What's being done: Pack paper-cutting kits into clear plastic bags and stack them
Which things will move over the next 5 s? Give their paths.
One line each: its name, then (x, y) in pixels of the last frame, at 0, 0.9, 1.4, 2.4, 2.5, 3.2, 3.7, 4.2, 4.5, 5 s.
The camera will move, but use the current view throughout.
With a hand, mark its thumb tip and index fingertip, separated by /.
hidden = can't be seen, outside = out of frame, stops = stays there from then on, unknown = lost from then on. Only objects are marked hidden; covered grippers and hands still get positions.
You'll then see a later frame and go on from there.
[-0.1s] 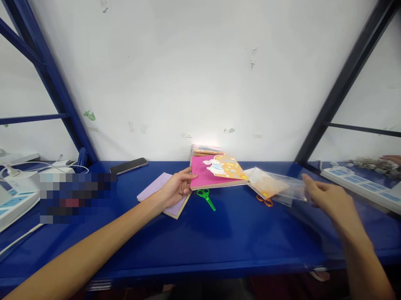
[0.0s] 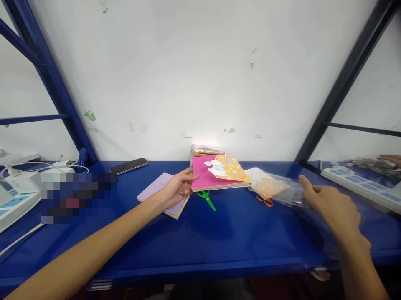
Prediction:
pink paper stack: (216, 172) (227, 185) (230, 191) (226, 192) (229, 202) (231, 212) stops
orange rabbit cover card: (229, 169) (241, 193) (245, 197) (269, 183) (271, 182) (278, 184) stops
green scissors: (207, 199) (207, 199) (207, 199) hidden hidden (204, 195) (202, 193) (199, 198) stops
left hand: (202, 178)/(203, 170) (213, 186)/(212, 175) (219, 199)/(218, 192) (214, 193)/(209, 191) (217, 198)/(211, 198) (200, 198)/(212, 197) (201, 188)/(205, 191) (163, 166)/(160, 172) (164, 166)/(162, 172) (167, 167)/(164, 173)

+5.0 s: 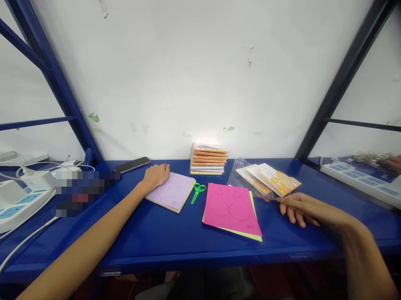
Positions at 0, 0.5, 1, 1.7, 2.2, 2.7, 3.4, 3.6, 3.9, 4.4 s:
pink paper stack: (230, 209) (230, 209) (230, 209) (230, 210) (230, 192) (230, 178) (239, 188) stops
orange rabbit cover card: (276, 179) (275, 178) (282, 171) (300, 179) (296, 173) (252, 184) (253, 197) (254, 197) (249, 202) (248, 200)
left hand: (169, 165)/(165, 171) (170, 165)/(166, 172) (194, 173)/(194, 175) (229, 206)/(219, 194) (233, 187)/(228, 180) (234, 173)/(232, 166) (244, 188)/(234, 176) (258, 189)/(251, 163) (259, 195)/(241, 181) (256, 191)/(245, 179)
right hand: (276, 197)/(282, 215) (276, 186)/(281, 208) (298, 175)/(299, 194) (329, 178)/(339, 208) (330, 175)/(328, 204) (268, 195)/(272, 210) (250, 205)/(241, 190) (249, 205)/(239, 188) (257, 183)/(248, 172) (257, 168)/(250, 163)

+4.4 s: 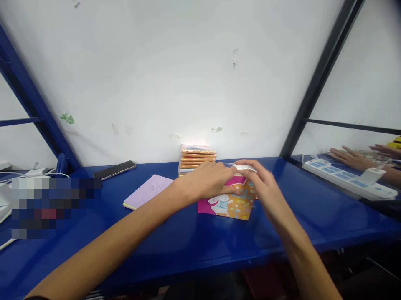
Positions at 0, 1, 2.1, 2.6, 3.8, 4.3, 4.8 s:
pink paper stack: (226, 193) (227, 187) (226, 192) (223, 192) (219, 187) (217, 185) (209, 172)
orange rabbit cover card: (236, 203) (240, 199) (239, 205) (235, 203) (232, 193) (230, 191) (223, 178)
clear plastic bag: (236, 179) (236, 179) (236, 179) (236, 179) (258, 181) (257, 182) hidden
left hand: (243, 193)/(233, 180) (221, 171)/(210, 158) (231, 209)/(218, 182) (229, 199)/(221, 186) (224, 194)/(219, 182) (222, 191)/(216, 178) (212, 178)/(208, 170)
right hand: (243, 170)/(237, 165) (238, 180)/(242, 181) (250, 162)/(252, 162) (242, 163)/(243, 161) (261, 166)/(257, 169) (253, 182)/(258, 188) unknown

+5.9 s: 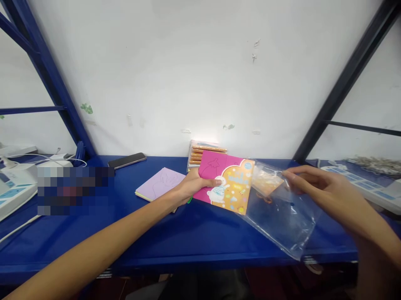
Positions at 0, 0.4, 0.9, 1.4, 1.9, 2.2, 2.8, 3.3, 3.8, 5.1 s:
pink paper stack: (221, 178) (220, 178) (226, 185) (233, 187) (250, 145) (234, 184) (228, 185) stops
orange rabbit cover card: (234, 188) (232, 189) (238, 198) (237, 181) (239, 160) (228, 194) (222, 196) stops
clear plastic bag: (281, 208) (277, 208) (273, 213) (259, 183) (238, 188) (234, 182) (228, 185) stops
orange scissors: (267, 198) (267, 198) (267, 198) (267, 198) (267, 198) (267, 198) (264, 195) (258, 199) (258, 198) (300, 168)
left hand: (225, 183)/(221, 173) (224, 183)/(221, 174) (228, 190)/(224, 179) (225, 183)/(224, 174) (222, 168)/(224, 161) (222, 170)/(222, 163) (214, 162)/(215, 160) (214, 163)/(212, 168) (215, 165)/(214, 166) (221, 170)/(214, 164)
right hand: (283, 175)/(283, 178) (279, 176)/(279, 178) (271, 178)/(269, 179) (260, 185)/(252, 181) (257, 170)/(251, 172) (247, 176)/(240, 172) (264, 200)/(266, 197) (248, 206)/(245, 199) (250, 205)/(255, 203) (282, 166)/(263, 170)

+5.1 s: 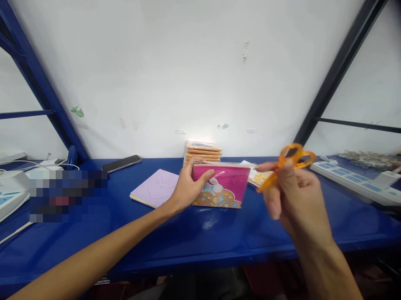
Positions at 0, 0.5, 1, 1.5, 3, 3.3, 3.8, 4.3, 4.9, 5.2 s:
pink paper stack: (221, 183) (222, 185) (219, 183) (221, 184) (228, 213) (230, 215) stops
orange rabbit cover card: (215, 197) (220, 198) (220, 198) (219, 197) (226, 226) (227, 229) stops
clear plastic bag: (221, 185) (222, 186) (220, 187) (221, 185) (230, 217) (231, 220) stops
orange scissors: (287, 165) (252, 167) (235, 173) (222, 200) (233, 230) stops
left hand: (214, 170)/(208, 164) (221, 179)/(211, 168) (220, 177)/(212, 166) (218, 176)/(214, 164) (206, 187)/(209, 192) (212, 195)/(216, 195) (213, 191)/(217, 194) (221, 199)/(220, 193) (221, 199)/(223, 202) (222, 200)/(225, 198)
right hand: (270, 164)/(254, 169) (242, 165)/(250, 162) (233, 170)/(231, 167) (233, 171)/(227, 170) (239, 191)/(238, 193) (236, 188)/(237, 194) (236, 192)/(231, 194) (237, 194)/(233, 197) (238, 193)/(235, 199) (243, 195)/(240, 199)

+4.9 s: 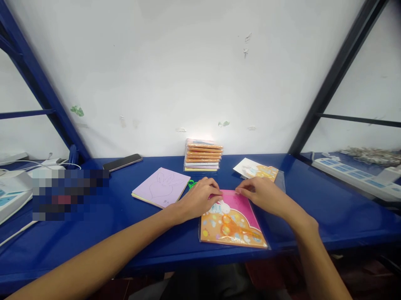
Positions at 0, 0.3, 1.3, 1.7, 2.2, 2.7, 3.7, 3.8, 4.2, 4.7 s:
pink paper stack: (232, 214) (232, 214) (232, 214) (231, 214) (232, 214) (233, 214) (232, 200) (231, 196) (172, 148) (165, 159)
orange rabbit cover card: (229, 227) (230, 227) (229, 227) (229, 227) (230, 226) (230, 226) (227, 214) (226, 210) (165, 155) (161, 162)
clear plastic bag: (232, 217) (233, 217) (232, 217) (232, 217) (233, 217) (233, 217) (232, 203) (231, 199) (171, 149) (165, 160)
orange scissors: (235, 228) (235, 229) (234, 229) (235, 229) (236, 229) (236, 229) (233, 217) (232, 212) (167, 156) (163, 162)
left hand: (222, 196)/(225, 199) (224, 197)/(226, 195) (224, 199)/(223, 198) (221, 197)/(220, 197) (218, 199)/(222, 197) (218, 193)/(219, 196) (223, 179)/(221, 180) (222, 179)/(222, 180) (165, 141)/(170, 144) (157, 152)/(159, 155)
right hand: (240, 190)/(236, 196) (245, 192)/(242, 196) (242, 191)/(238, 194) (243, 191)/(238, 194) (242, 190)/(237, 193) (241, 190)/(238, 193) (244, 175)/(244, 183) (245, 171)/(244, 178) (255, 160)/(247, 167) (251, 162)/(247, 171)

